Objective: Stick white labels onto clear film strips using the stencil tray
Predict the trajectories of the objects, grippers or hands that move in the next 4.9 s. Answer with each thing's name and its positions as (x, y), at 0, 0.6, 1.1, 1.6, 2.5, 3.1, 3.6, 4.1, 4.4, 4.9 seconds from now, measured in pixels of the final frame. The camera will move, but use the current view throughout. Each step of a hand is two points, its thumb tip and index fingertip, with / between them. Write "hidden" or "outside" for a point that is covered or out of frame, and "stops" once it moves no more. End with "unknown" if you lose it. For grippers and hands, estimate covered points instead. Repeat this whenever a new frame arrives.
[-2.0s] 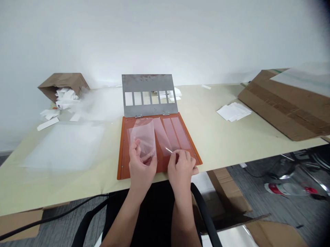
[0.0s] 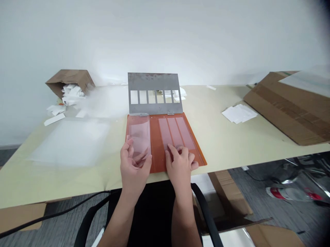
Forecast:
stack of clear film strips: (140, 135) (140, 135) (142, 134) (142, 134) (137, 140) (136, 140) (135, 141) (136, 141) (134, 144) (134, 145)
left hand: (152, 155)/(134, 140) (146, 156)/(136, 143) (150, 155)/(140, 145) (150, 156)/(140, 146) (152, 161)/(131, 143) (149, 162)/(131, 142) (147, 163)/(131, 142) (152, 165)/(133, 143) (149, 160)/(125, 143) (145, 157)/(122, 142)
right hand: (168, 152)/(168, 146) (150, 160)/(152, 154) (153, 160)/(153, 156) (157, 157)/(154, 160) (156, 156)/(154, 157) (156, 155)/(154, 156) (158, 153)/(154, 155) (156, 154)/(154, 157) (158, 154)/(157, 157) (161, 154)/(159, 156)

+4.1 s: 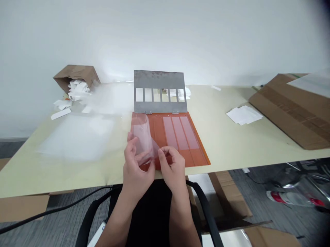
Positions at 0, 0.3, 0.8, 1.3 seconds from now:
left hand: (157, 161)/(139, 139) (154, 156)/(131, 139) (150, 154)/(129, 138) (151, 154)/(128, 138)
right hand: (161, 151)/(158, 154) (162, 151)/(161, 154) (165, 151)/(163, 153) (167, 151)/(165, 153)

